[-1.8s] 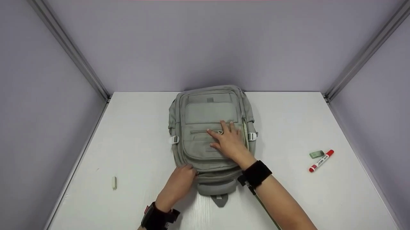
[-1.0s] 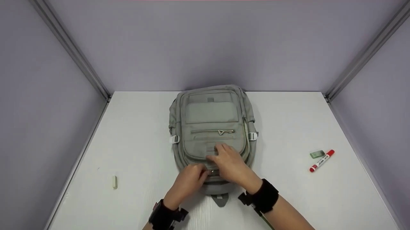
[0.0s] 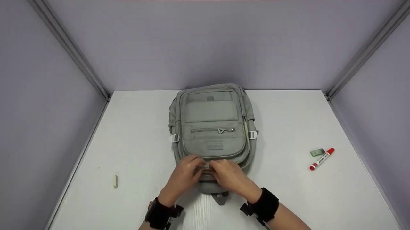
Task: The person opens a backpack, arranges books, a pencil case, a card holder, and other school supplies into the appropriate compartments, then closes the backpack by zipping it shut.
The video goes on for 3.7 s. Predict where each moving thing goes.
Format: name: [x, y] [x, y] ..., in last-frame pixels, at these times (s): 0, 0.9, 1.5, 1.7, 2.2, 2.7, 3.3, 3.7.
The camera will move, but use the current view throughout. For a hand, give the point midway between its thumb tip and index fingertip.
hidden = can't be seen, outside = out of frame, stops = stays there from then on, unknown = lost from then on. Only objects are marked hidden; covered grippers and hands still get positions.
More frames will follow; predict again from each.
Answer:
left hand: [205, 167] [203, 166] [204, 167] [204, 167] [204, 167] [205, 166] [209, 156] [209, 156]
right hand: [210, 171] [226, 170] [244, 166] [248, 164] [253, 154] [252, 146] [252, 138] [251, 129]

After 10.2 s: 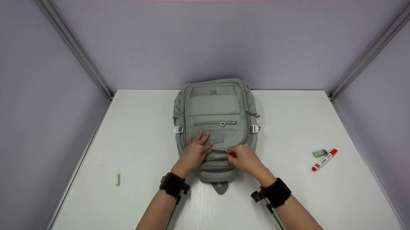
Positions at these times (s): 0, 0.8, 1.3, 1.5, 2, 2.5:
left hand: [211, 148] [221, 153] [223, 155] [223, 157] [218, 156] [208, 155]
right hand: [227, 156] [222, 158] [229, 148] stops

